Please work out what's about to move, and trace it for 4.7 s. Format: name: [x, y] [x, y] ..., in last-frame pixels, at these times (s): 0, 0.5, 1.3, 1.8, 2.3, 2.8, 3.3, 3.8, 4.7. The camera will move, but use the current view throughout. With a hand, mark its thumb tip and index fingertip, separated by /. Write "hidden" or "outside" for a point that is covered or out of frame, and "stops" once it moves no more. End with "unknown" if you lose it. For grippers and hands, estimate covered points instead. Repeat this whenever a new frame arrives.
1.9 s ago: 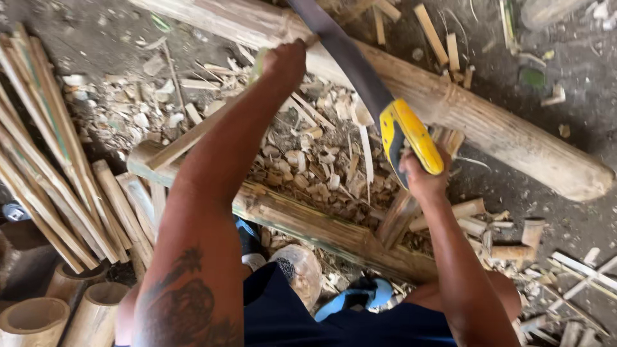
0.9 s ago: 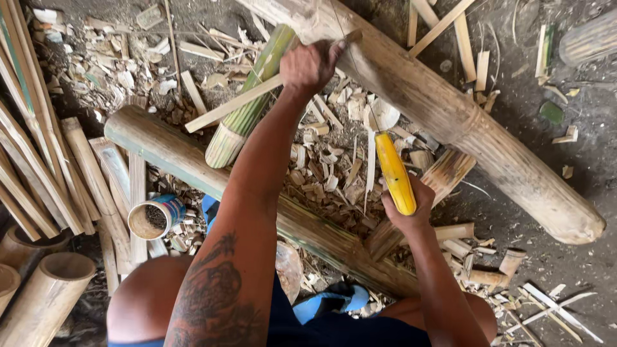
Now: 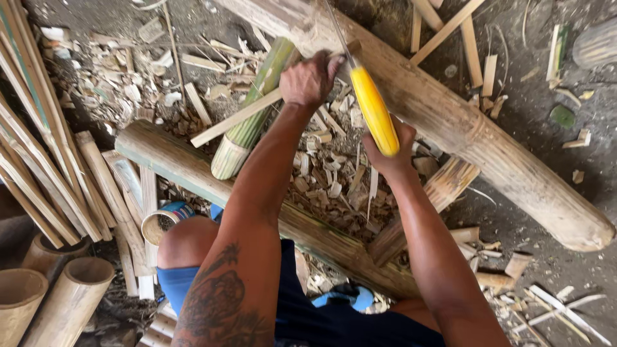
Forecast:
hand saw with yellow handle: [357, 69] [411, 162] [393, 151] [402, 185] [399, 167] [398, 162] [381, 102] [366, 126] [380, 167]
thin flat bamboo strip: [275, 95] [277, 102] [280, 114] [285, 108] [286, 103] [285, 106] [261, 116] [351, 62] [358, 56]
left hand: [341, 68]/[329, 64] [291, 65]/[288, 61] [346, 64]/[327, 61] [354, 73]/[336, 64] [352, 71]/[336, 68] [348, 68]/[330, 64] [326, 72]/[316, 77] [342, 64]/[342, 69] [333, 60]/[322, 71]
right hand: [370, 134]/[372, 136] [412, 224]/[410, 221] [395, 208]/[396, 202] [413, 241]/[413, 239] [406, 216]/[405, 211] [398, 198]/[401, 200] [387, 155]/[387, 150] [377, 183]/[377, 177] [387, 199]/[387, 202]

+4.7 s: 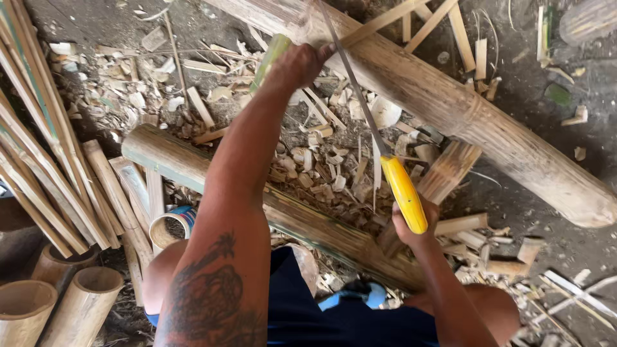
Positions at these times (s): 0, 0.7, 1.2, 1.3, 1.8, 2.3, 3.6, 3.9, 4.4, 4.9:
hand saw with yellow handle: [383, 149] [458, 117] hidden hidden hidden hidden hidden hidden hidden hidden
thin flat bamboo strip: [355, 37] [347, 98] [359, 285] [368, 297] [388, 324] outside [300, 254] [300, 254] [298, 247] [302, 242]
claw hammer with black grip: hidden hidden hidden hidden outside outside [308, 262] [291, 230] [293, 220] [292, 220]
left hand: [330, 45]/[320, 59] [316, 106]/[314, 93] [309, 239]/[324, 232] [304, 242]/[320, 237] [337, 278]/[350, 275] [365, 318]/[369, 314] [290, 265]/[294, 263] [283, 269]/[292, 261] [238, 206]/[241, 202] [248, 206]/[247, 204]
right hand: [392, 181]/[393, 184] [446, 136]/[461, 116] [441, 270]/[453, 270] [434, 290]/[446, 289] [401, 295]/[407, 294] outside [307, 275]/[316, 269] [289, 240]/[301, 230] [291, 229]/[300, 229] [290, 228]/[299, 232]

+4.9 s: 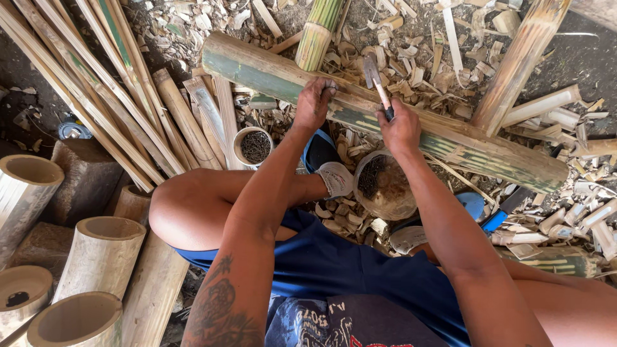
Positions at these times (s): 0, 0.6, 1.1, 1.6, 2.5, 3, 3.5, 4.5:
claw hammer with black grip: [383, 96] [370, 116] [360, 113] [371, 112] [450, 118] [453, 120] [459, 118] [539, 179]
left hand: [334, 89]/[332, 86] [334, 92]/[333, 86] [332, 92]/[332, 86] [329, 93]/[332, 84] [372, 182]/[381, 174] [376, 171]/[403, 167] [457, 92]/[460, 85] [474, 138]/[476, 131]
right hand: [378, 113]/[389, 113] [373, 129]/[376, 114] [366, 134]/[371, 128] [366, 128]/[371, 119] [438, 129]/[447, 127] [440, 128]/[449, 126] [440, 129]/[443, 121] [516, 195]/[549, 163]

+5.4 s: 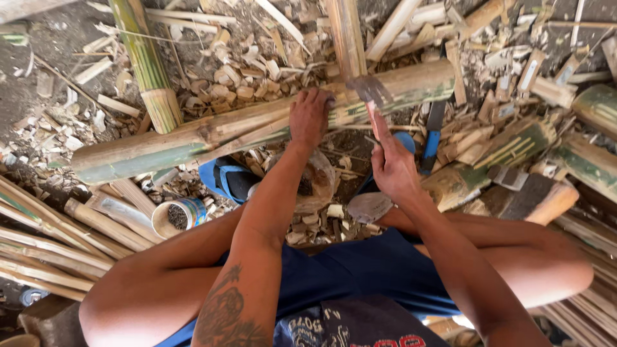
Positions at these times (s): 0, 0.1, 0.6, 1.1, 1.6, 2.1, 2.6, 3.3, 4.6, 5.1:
thin flat bamboo strip: [280, 128] [280, 129] [278, 128] [281, 127] [276, 141] [273, 128] [289, 119] [289, 119] [284, 114] [284, 111]
claw hammer with black grip: [376, 120] [375, 121] [373, 126] [357, 123] [326, 131] [310, 109] [321, 86] [324, 82] [322, 96] [309, 111]
left hand: [330, 102]/[330, 98] [328, 104]/[328, 99] [331, 106]/[328, 101] [331, 104]/[329, 100] [274, 147]/[272, 137] [287, 123]/[284, 110] [287, 183]/[288, 179] [291, 179]/[289, 180] [286, 105]/[285, 103] [289, 106]/[286, 104]
right hand: [378, 149]/[381, 113] [378, 148]/[380, 113] [368, 148]/[371, 118] [363, 152]/[362, 117] [326, 151]/[330, 126] [317, 120]/[315, 110] [322, 101]/[329, 94] [323, 101]/[334, 93] [332, 111]/[332, 77] [325, 140]/[310, 103]

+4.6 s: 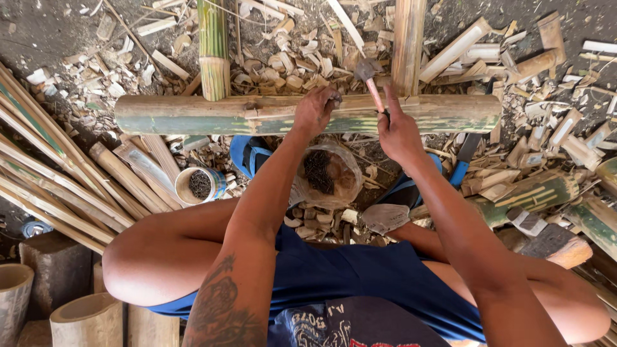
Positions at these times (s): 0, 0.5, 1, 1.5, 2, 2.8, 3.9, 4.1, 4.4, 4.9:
thin flat bamboo strip: [331, 108] [330, 105] [331, 108] [330, 107] [305, 94] [311, 94] stops
claw hammer with black grip: [376, 98] [365, 108] [382, 110] [365, 115] [385, 116] [417, 104] [402, 104] [402, 105] [404, 97] [431, 72]
left hand: [335, 100]/[335, 98] [336, 101]/[333, 99] [334, 102]/[334, 99] [335, 102]/[334, 101] [327, 92]/[327, 77] [324, 90]/[325, 90] [324, 87]/[325, 86] [324, 88]/[324, 86] [324, 89]/[323, 87] [362, 124]/[354, 76]
right hand: [382, 116]/[390, 83] [371, 141]/[369, 101] [377, 133]/[383, 105] [367, 144]/[366, 105] [385, 136]/[391, 109] [411, 120]/[424, 96] [402, 120]/[409, 89] [404, 120]/[411, 89] [404, 116]/[411, 86] [426, 75]/[426, 55]

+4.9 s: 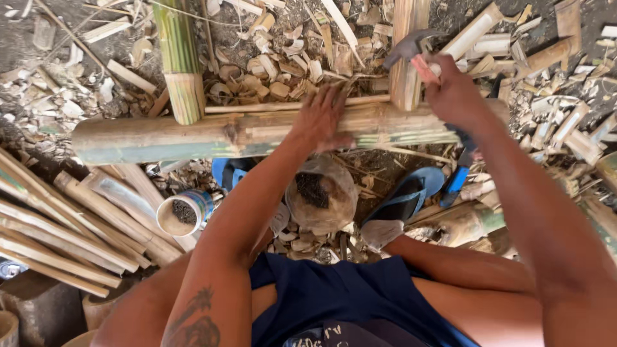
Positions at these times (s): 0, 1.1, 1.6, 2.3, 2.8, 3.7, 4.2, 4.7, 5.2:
thin flat bamboo strip: [299, 105] [296, 105] [297, 103] [297, 104] [297, 105] [284, 104] [304, 106] [287, 104] [287, 104]
claw hammer with black grip: [436, 85] [412, 52] [415, 48] [414, 58] [413, 61] [348, 70] [244, 101] [274, 37] [265, 13]
left hand: [358, 144]/[348, 88] [356, 146]/[341, 91] [357, 143]/[342, 90] [357, 146]/[341, 91] [356, 149]/[340, 93] [339, 148]/[329, 91] [294, 156]/[274, 116] [293, 155]/[275, 98] [293, 154]/[273, 97]
right hand: [431, 89]/[431, 63] [414, 49]/[391, 38] [420, 33]/[407, 5] [414, 60]/[400, 56] [417, 49]/[405, 32] [353, 82]/[342, 53] [252, 101]/[223, 88] [267, 38]/[260, 22] [264, 33]/[262, 39]

